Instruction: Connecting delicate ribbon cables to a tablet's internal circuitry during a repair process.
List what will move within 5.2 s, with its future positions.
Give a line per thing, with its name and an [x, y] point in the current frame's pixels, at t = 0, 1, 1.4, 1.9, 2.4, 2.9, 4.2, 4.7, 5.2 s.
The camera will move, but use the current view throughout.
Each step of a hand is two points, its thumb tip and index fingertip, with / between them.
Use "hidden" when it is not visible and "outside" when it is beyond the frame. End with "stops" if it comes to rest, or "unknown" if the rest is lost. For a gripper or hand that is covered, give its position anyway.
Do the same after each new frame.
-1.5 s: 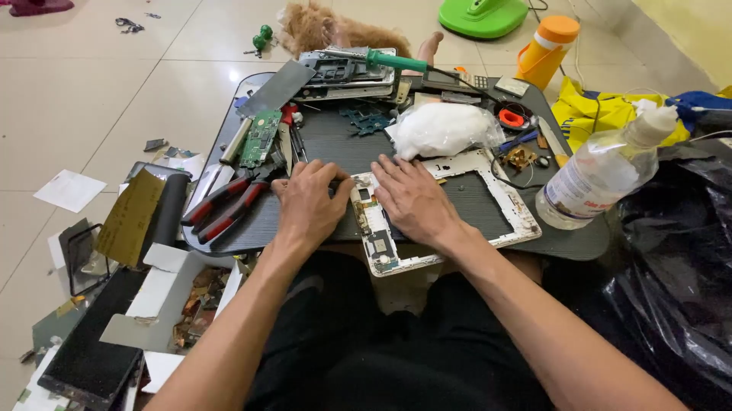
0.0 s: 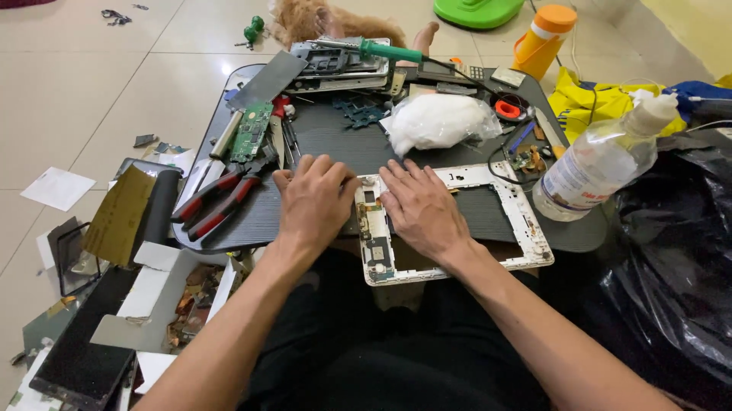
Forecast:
thin tweezers tipped with a cotton wad: [353, 180] [344, 176] [342, 178] [339, 179] [359, 180] [374, 183] stops
left hand: [357, 181]/[347, 181] [345, 173]/[343, 174] [343, 178]/[341, 178] [346, 177]/[343, 178] [364, 175]/[359, 177] [374, 175]/[365, 181] [374, 175]/[371, 177] stops
right hand: [384, 192]/[382, 170] [378, 195]/[382, 171] [361, 211]/[379, 166] [376, 204]/[389, 205] [377, 212]/[392, 208] [375, 209]/[383, 202] [391, 183]/[388, 180] [390, 185]/[399, 173] [386, 188]/[391, 182]

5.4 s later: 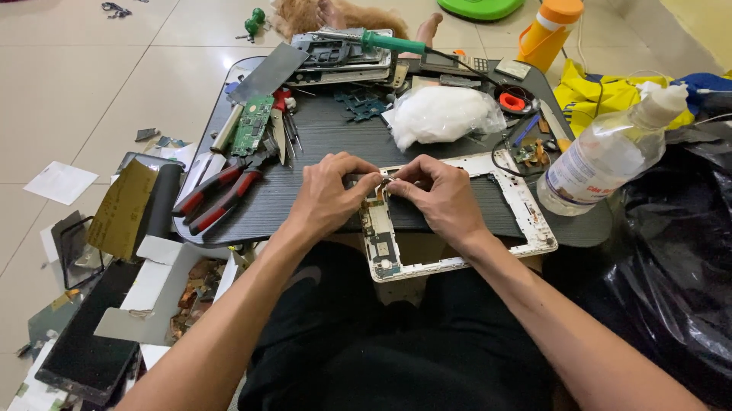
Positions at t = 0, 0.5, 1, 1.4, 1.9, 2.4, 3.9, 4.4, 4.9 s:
thin tweezers tipped with a cotton wad: [373, 174] [361, 171] [375, 173] [382, 173] [373, 172] [366, 158] [363, 169] [356, 170] [358, 158]
left hand: [374, 172]/[376, 174] [364, 165]/[358, 168] [374, 166]/[364, 170] [381, 165]/[368, 170] [374, 166]/[361, 171] [363, 152]/[353, 158] [361, 164]/[348, 169] [352, 163]/[341, 170] [356, 158]/[354, 161]
right hand: [389, 184]/[393, 178] [372, 203]/[378, 186] [368, 205]/[374, 195] [367, 211]/[375, 199] [367, 208]/[375, 199] [370, 208]/[376, 198] [369, 207]/[374, 197] [369, 208]/[375, 196] [387, 185]/[393, 173]

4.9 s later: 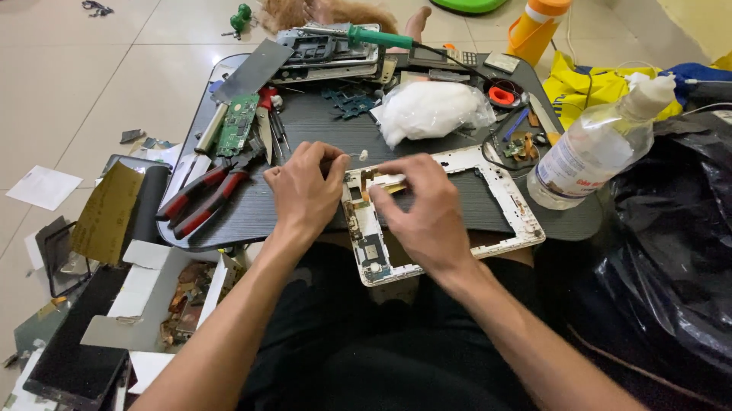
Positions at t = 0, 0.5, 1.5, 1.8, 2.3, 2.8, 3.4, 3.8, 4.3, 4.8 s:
white tablet frame: [440, 213] [443, 215] [408, 155] stops
thin tweezers tipped with a cotton wad: [345, 158] [348, 160] [325, 166] [328, 176] [332, 204] [337, 200] [339, 198] [335, 199] [343, 206] [345, 199]
left hand: [343, 157]/[341, 160] [349, 159]/[343, 165] [323, 168]/[319, 170] [328, 177]/[323, 177] [332, 202]/[325, 204] [334, 196]/[329, 200] [334, 194]/[327, 198] [331, 205]/[328, 204] [329, 222]/[341, 211] [334, 211]/[342, 203]
right hand: [373, 185]/[380, 172] [491, 250]/[477, 256] [447, 139]/[471, 108] [383, 148]/[390, 138] [365, 196]/[355, 170] [365, 197]/[354, 174] stops

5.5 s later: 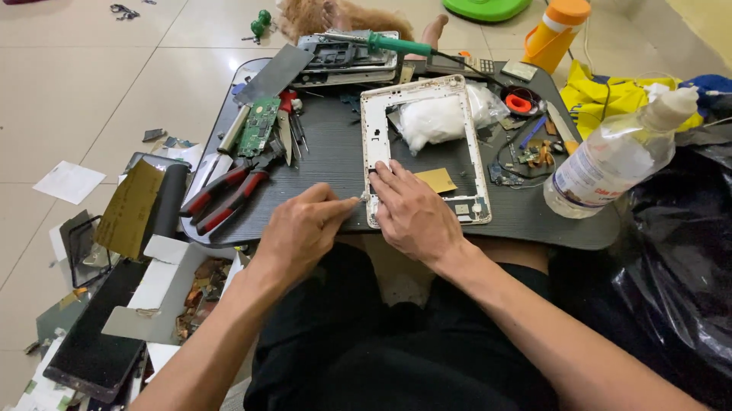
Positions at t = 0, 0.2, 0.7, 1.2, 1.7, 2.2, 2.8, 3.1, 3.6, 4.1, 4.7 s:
thin tweezers tipped with a cotton wad: [357, 200] [359, 202] [363, 200] [361, 199] [362, 207] [349, 201] [349, 194] [350, 197] [349, 196] [348, 195] [347, 189]
left hand: [341, 208]/[356, 201] [342, 211]/[356, 203] [351, 219]/[360, 203] [349, 217]/[361, 203] [351, 220]/[362, 212] [336, 202]/[344, 199] [341, 197]/[345, 192] [341, 200]/[344, 195] [341, 199]/[345, 194] [343, 199]/[345, 194] [339, 193]/[343, 190]
right hand: [381, 199]/[369, 176] [382, 199]/[370, 175] [384, 199]/[368, 174] [383, 197]/[369, 173] [385, 198]/[371, 174] [381, 200]/[368, 175] [382, 197]/[368, 173] [382, 197]/[368, 172] [382, 197]/[368, 174] [384, 197]/[370, 174] [371, 188]/[365, 177]

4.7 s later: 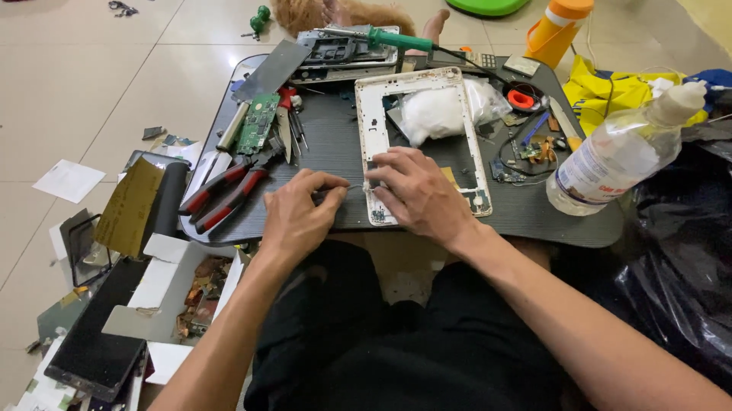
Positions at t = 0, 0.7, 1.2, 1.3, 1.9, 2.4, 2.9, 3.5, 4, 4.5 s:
right hand: [374, 187]/[367, 176] [370, 191]/[374, 185] [369, 192]/[377, 184] [370, 194]/[376, 177] [374, 184]/[377, 181] [372, 185]/[377, 182] [371, 187]/[375, 183] [366, 201]/[367, 155] [356, 226]/[368, 160] [360, 224]/[370, 161]

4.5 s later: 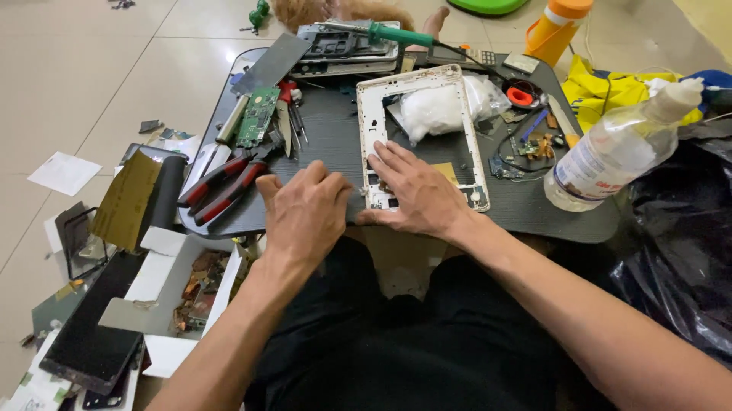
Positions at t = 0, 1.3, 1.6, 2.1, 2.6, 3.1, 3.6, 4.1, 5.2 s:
left hand: [355, 184]/[344, 185] [351, 203]/[346, 202] [350, 206]/[348, 207] [346, 192]/[346, 190] [352, 199]/[346, 198] [350, 197]/[352, 199] [350, 188]/[349, 186] [351, 184]/[349, 183] [353, 190]/[351, 193]
right hand: [359, 218]/[369, 156] [359, 219]/[372, 157] [357, 220]/[372, 158] [358, 223]/[371, 159] [360, 222]/[371, 158] [359, 219]/[373, 157] [384, 176]/[372, 155] stops

